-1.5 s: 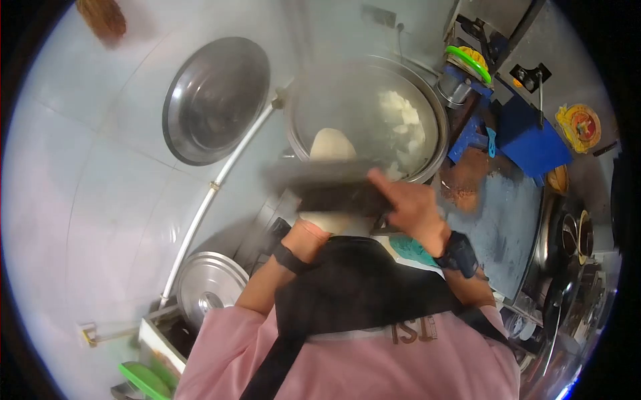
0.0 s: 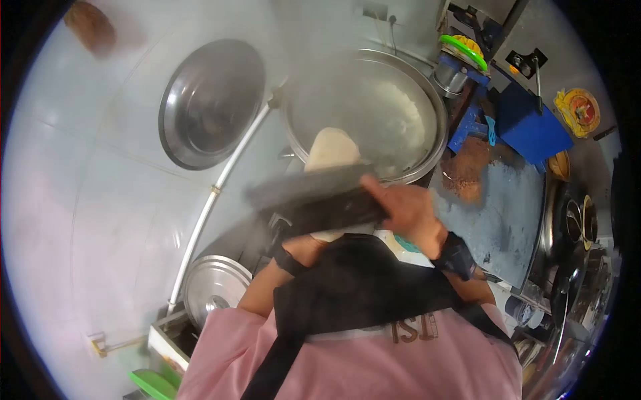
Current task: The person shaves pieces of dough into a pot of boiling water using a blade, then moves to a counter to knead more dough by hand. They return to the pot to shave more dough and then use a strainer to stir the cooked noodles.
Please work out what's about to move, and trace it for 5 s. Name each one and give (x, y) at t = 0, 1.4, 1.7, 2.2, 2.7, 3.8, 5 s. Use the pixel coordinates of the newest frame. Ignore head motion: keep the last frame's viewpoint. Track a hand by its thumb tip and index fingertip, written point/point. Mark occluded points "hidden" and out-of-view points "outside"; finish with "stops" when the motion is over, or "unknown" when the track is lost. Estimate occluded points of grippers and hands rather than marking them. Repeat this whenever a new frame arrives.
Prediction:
large log of pale dough: (332, 157) (327, 191) (327, 201) (326, 190) (335, 185) (330, 194) (337, 202)
wide steel cleaver: (319, 200) (378, 151) (348, 178) (373, 158) (372, 143) (374, 157) (358, 176)
left hand: (341, 196)/(342, 182) (307, 166)/(331, 163) (310, 166)/(334, 163) (312, 168)/(334, 162) (317, 161)/(343, 160) (316, 172)/(332, 166) (317, 172)/(341, 168)
right hand: (395, 202)/(378, 171) (416, 186)/(406, 156) (407, 195)/(391, 167) (415, 190)/(404, 157) (410, 185)/(402, 151) (409, 198)/(399, 170) (403, 199)/(388, 174)

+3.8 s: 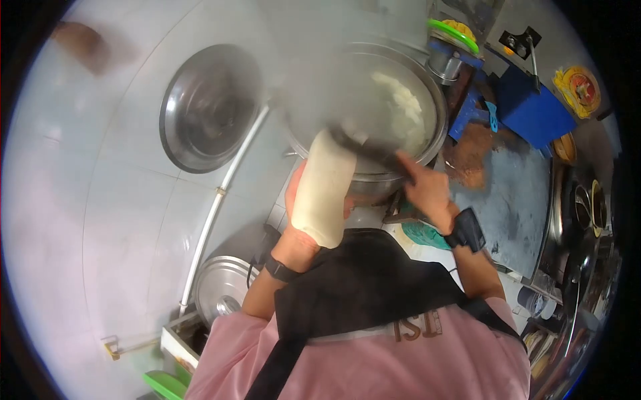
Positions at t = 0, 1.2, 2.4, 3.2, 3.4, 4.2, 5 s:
wide steel cleaver: (369, 149) (353, 169) (352, 165) (344, 167) (360, 147) (363, 138) (383, 136)
left hand: (308, 168)/(325, 161) (308, 167)/(333, 162) (302, 159)/(321, 151) (300, 162)/(318, 150) (300, 156)/(317, 148) (301, 165)/(316, 160) (303, 160)/(322, 153)
right hand: (407, 189)/(394, 160) (400, 189)/(383, 165) (400, 188)/(384, 154) (400, 189)/(384, 157) (404, 186)/(393, 153) (399, 188)/(393, 151) (415, 182)/(406, 148)

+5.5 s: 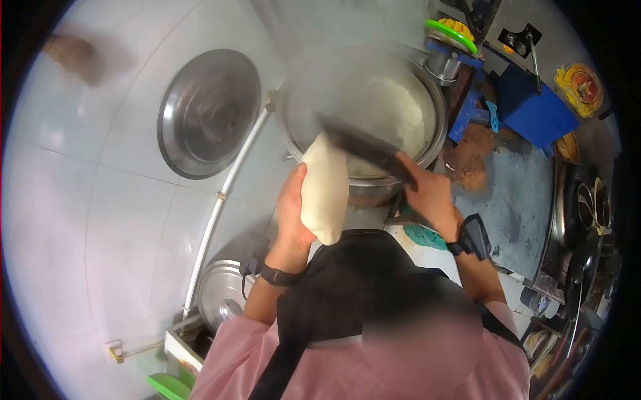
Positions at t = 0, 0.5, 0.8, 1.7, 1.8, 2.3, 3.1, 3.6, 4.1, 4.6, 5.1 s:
large log of pale dough: (324, 188) (328, 155) (317, 189) (313, 190) (304, 192) (273, 196) (254, 205) (260, 203) (274, 196) (269, 204) (248, 211)
wide steel cleaver: (366, 148) (327, 194) (375, 138) (361, 142) (392, 125) (423, 185) (421, 169) (428, 159) (475, 196) (468, 188) (468, 188)
left hand: (301, 170)/(320, 163) (301, 177)/(317, 169) (303, 179)/(317, 174) (306, 185)/(320, 174) (300, 187)/(316, 174) (269, 193)/(278, 182) (254, 199)/(261, 190) (260, 197)/(265, 193) (273, 193)/(281, 187) (269, 200)/(275, 195) (248, 207)/(255, 197)
right hand: (409, 191)/(399, 154) (388, 209)/(375, 174) (406, 188)/(399, 152) (406, 176)/(398, 148) (421, 167)/(420, 144) (472, 196)/(456, 178) (467, 199)/(457, 176) (446, 205)/(459, 183) (479, 233)/(487, 219) (406, 182)/(402, 175) (381, 167)/(378, 162)

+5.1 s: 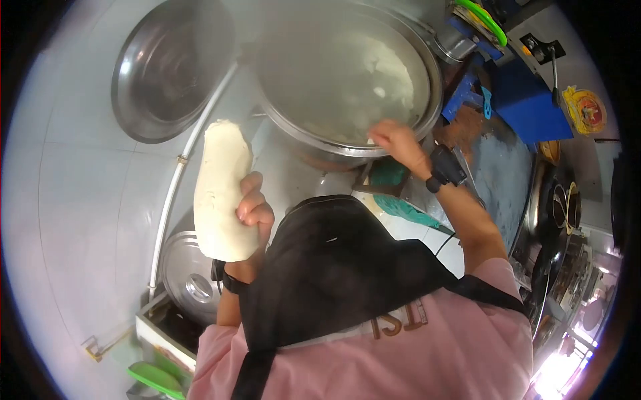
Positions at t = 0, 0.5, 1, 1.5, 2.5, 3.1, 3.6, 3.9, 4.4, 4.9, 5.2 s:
large log of pale dough: (222, 192) (226, 178) (255, 158) (289, 153) (334, 134) (320, 162) (318, 96) (318, 140) (327, 103) (321, 113) (306, 154)
wide steel cleaver: (464, 168) (462, 170) (460, 172) (462, 178) (339, 192) (352, 131) (298, 145) (360, 92) (304, 150) (280, 191) (354, 100)
left hand: (222, 186)/(232, 173) (223, 175)/(236, 160) (242, 155)/(269, 143) (284, 139)/(305, 134) (302, 135)/(337, 131) (292, 125)/(316, 114) (289, 121)/(309, 112) (291, 121)/(317, 117) (293, 126)/(319, 121) (277, 143)/(301, 136) (284, 136)/(309, 134)
right hand: (373, 138)/(370, 132) (389, 103)/(387, 96) (458, 205)/(462, 184) (464, 219)/(477, 197) (404, 203)/(390, 169) (405, 165)/(393, 124) (387, 154)/(367, 118) (405, 143)/(395, 105) (393, 163)/(379, 126) (366, 181)/(352, 144) (397, 153)/(393, 115)

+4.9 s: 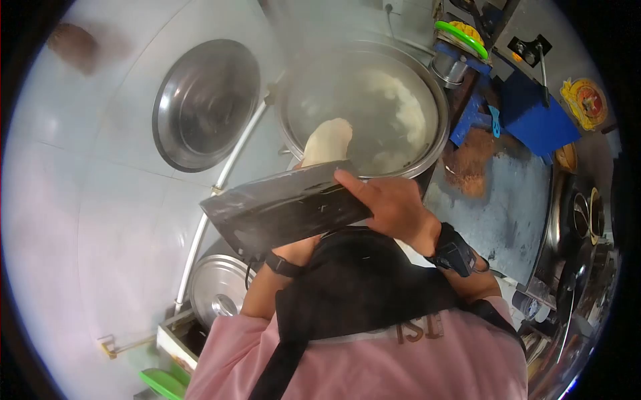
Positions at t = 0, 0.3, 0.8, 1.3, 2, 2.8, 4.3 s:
large log of pale dough: (327, 147) (314, 181) (324, 201) (329, 148) (315, 175) (311, 174) (330, 139)
wide steel cleaver: (287, 208) (348, 134) (318, 170) (295, 208) (365, 131) (372, 127) (302, 181)
left hand: (292, 173)/(311, 167) (295, 167)/(315, 164) (303, 170)/(320, 166) (305, 166)/(325, 158) (296, 168)/(319, 166) (294, 172)/(310, 171) (303, 161)/(319, 154)
right hand: (364, 202)/(349, 171) (395, 178)/(386, 144) (384, 193)/(365, 158) (380, 200)/(356, 170) (402, 176)/(394, 145) (400, 172)/(401, 142) (373, 197)/(357, 163)

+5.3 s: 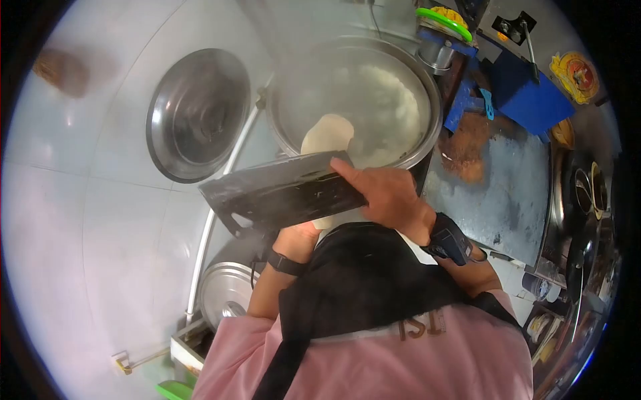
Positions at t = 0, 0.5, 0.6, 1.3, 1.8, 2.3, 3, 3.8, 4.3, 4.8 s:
large log of pale dough: (327, 139) (322, 148) (322, 191) (311, 182) (303, 167) (301, 176) (227, 268) (236, 335) (398, 342) outside
wide steel cleaver: (283, 195) (296, 209) (338, 156) (321, 154) (371, 116) (373, 117) (393, 110) (436, 215) (506, 331) outside
left hand: (294, 166)/(313, 160) (304, 170)/(319, 159) (294, 169)/(318, 165) (296, 171)/(308, 166) (293, 161)/(308, 158) (284, 175)/(305, 163) (226, 269)/(232, 264) (242, 334)/(251, 341) (394, 339)/(417, 331) outside
right hand: (362, 192)/(342, 157) (378, 201)/(350, 170) (389, 179)/(372, 151) (383, 179)/(368, 145) (411, 158)/(403, 128) (407, 159)/(406, 131) (416, 151)/(417, 140) (457, 249)/(469, 226) (496, 359)/(512, 351) outside

